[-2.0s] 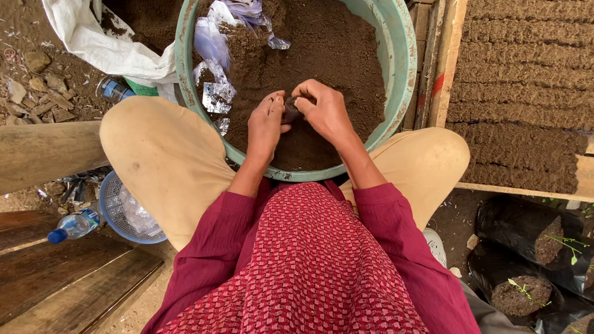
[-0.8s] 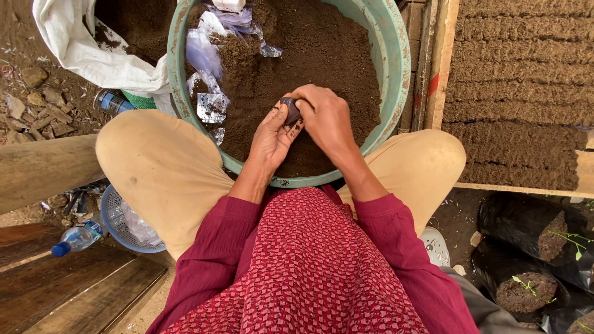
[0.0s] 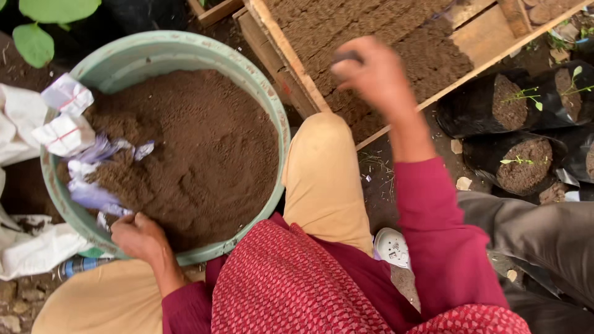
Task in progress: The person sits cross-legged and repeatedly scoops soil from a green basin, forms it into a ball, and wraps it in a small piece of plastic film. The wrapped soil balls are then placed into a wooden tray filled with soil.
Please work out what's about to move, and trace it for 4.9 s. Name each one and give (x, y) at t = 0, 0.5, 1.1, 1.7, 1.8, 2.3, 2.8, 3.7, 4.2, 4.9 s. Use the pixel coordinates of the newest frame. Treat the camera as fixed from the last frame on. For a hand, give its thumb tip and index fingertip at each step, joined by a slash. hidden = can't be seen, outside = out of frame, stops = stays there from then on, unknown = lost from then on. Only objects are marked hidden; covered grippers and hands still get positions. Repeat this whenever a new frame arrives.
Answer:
small clear plastic seedling bag: (347, 59) (452, 12) hidden hidden hidden hidden hidden hidden hidden hidden
small clear plastic seedling bag: hidden hidden hidden hidden hidden hidden (205, 186) (140, 196) stops
left hand: (136, 218)/(131, 217) (131, 221)/(131, 224) (124, 227)/(120, 222) (165, 180)/(170, 176) (170, 178)/(174, 175) (186, 179)/(184, 174) (178, 179)/(177, 183) (154, 185)/(159, 170) (175, 181)/(189, 186) (181, 188)/(177, 184)
right hand: (337, 67)/(337, 55) (456, 21)/(453, 4) (442, 30)/(434, 17) (195, 154)/(182, 153) (189, 164)/(178, 156) (205, 164)/(200, 171) (203, 170)/(201, 178) (197, 179)/(198, 183) (196, 177)/(204, 185) (183, 184)/(198, 189)

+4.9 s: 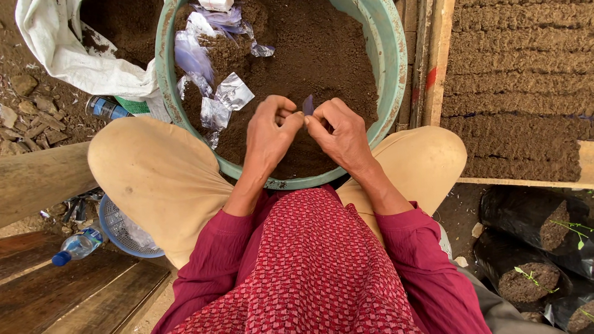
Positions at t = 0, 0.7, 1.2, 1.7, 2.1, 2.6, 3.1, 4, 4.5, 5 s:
small clear plastic seedling bag: (307, 106) (298, 113) (292, 109) (286, 106) (274, 109) (269, 106) (274, 108) (275, 111) (272, 108) (278, 100)
left hand: (299, 113)/(293, 106) (282, 110)/(286, 106) (284, 102)/(287, 107) (280, 105)/(286, 98) (274, 105)/(268, 118) (265, 109)/(271, 101) (267, 106)/(267, 102) (265, 112)/(263, 104) (268, 114)/(262, 101) (268, 98)/(269, 84)
right hand: (308, 111)/(317, 124) (295, 107)/(303, 99) (310, 80)/(303, 92) (309, 63)/(303, 64) (288, 42)/(278, 47) (281, 104)/(285, 105) (303, 102)/(312, 97) (287, 66)/(280, 72) (283, 110)/(280, 101) (288, 87)/(281, 83)

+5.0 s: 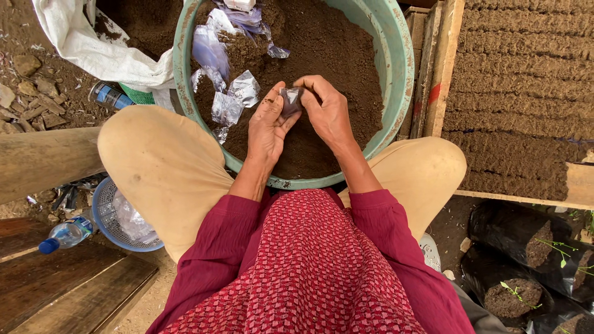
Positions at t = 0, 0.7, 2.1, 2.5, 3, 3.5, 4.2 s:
small clear plastic seedling bag: (291, 100) (284, 95) (446, 98) (586, 172) hidden hidden hidden
small clear plastic seedling bag: (244, 88) (244, 88) (244, 88) (239, 82) (309, 95) (337, 110) (324, 127)
left hand: (280, 98)/(281, 85) (271, 95)/(276, 82) (238, 93)/(233, 65) (232, 83)/(228, 59) (306, 89)/(308, 86) (329, 100)/(331, 99) (332, 116)/(335, 113)
right hand: (302, 88)/(296, 84) (306, 97)/(303, 86) (433, 103)/(439, 85) (584, 180)/(587, 168) (577, 149)/(579, 155) (357, 107)/(355, 112) (340, 118)/(342, 127)

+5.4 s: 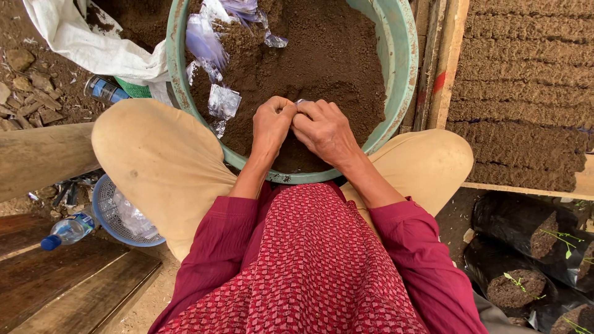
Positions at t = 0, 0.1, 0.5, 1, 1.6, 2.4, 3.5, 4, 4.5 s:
small clear plastic seedling bag: (299, 103) (292, 104) (290, 103) (291, 100) (276, 99) (282, 101) (276, 87) (278, 88) (292, 98)
left hand: (292, 108)/(294, 110) (286, 105)/(289, 106) (282, 101)/(280, 99) (282, 102)/(284, 101) (268, 107)/(270, 101) (277, 101)/(271, 86) (268, 85)/(265, 70) (266, 84)/(272, 73) (288, 97)/(290, 86)
right hand: (292, 124)/(298, 125) (287, 125)/(291, 120) (292, 139)/(299, 121) (315, 53)/(307, 64) (284, 59)/(278, 64) (311, 63)/(299, 59) (285, 104)/(285, 94) (298, 87)/(293, 75) (305, 93)/(300, 85)

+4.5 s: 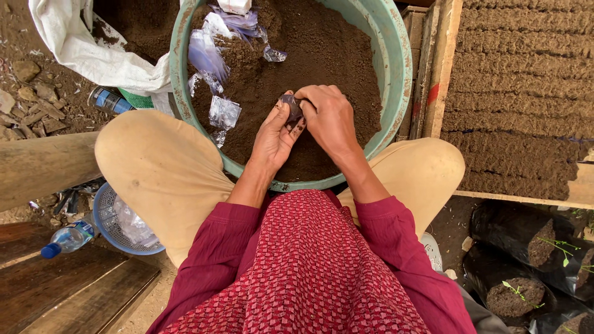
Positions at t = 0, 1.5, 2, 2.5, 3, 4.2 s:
small clear plastic seedling bag: (224, 112) (211, 106) (293, 105) (334, 117) (320, 117) (307, 90)
left hand: (286, 107)/(289, 96) (200, 94)/(193, 91) (286, 94)/(285, 92) (328, 100)/(330, 104) (309, 112)/(301, 108) (236, 96)/(236, 93)
right hand: (303, 104)/(298, 96) (566, 192)/(559, 190) (451, 109)/(447, 99) (352, 107)/(338, 95) (330, 104)/(334, 112) (317, 90)/(318, 100)

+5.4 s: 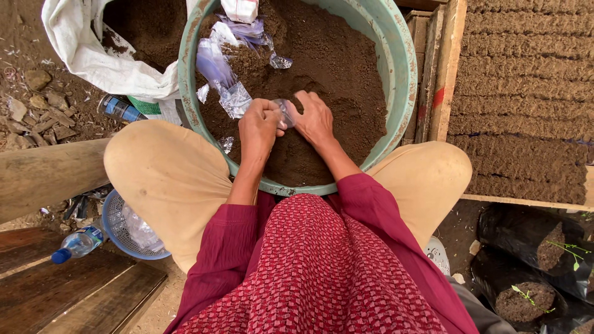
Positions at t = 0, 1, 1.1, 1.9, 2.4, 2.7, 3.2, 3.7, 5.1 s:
small clear plastic seedling bag: (283, 113) (283, 125) (281, 123) (281, 109) (286, 107) (293, 112) (308, 109) (563, 138) hidden
small clear plastic seedling bag: (236, 99) (236, 99) (236, 99) (236, 99) (236, 99) (236, 99) (236, 99) (230, 96) (314, 121)
left hand: (276, 112)/(278, 109) (275, 131)/(272, 132) (276, 129)/(274, 126) (269, 105)/(270, 94) (274, 104)/(277, 94) (287, 109)/(291, 100) (295, 111)/(298, 100) (224, 102)/(218, 77) (303, 111)/(307, 105)
right hand: (288, 103)/(295, 99) (277, 87)/(274, 96) (276, 99)/(266, 106) (296, 132)/(295, 108) (303, 108)/(296, 105) (305, 106)/(298, 101) (303, 109)/(306, 98) (562, 143)/(567, 128) (325, 117)/(326, 123)

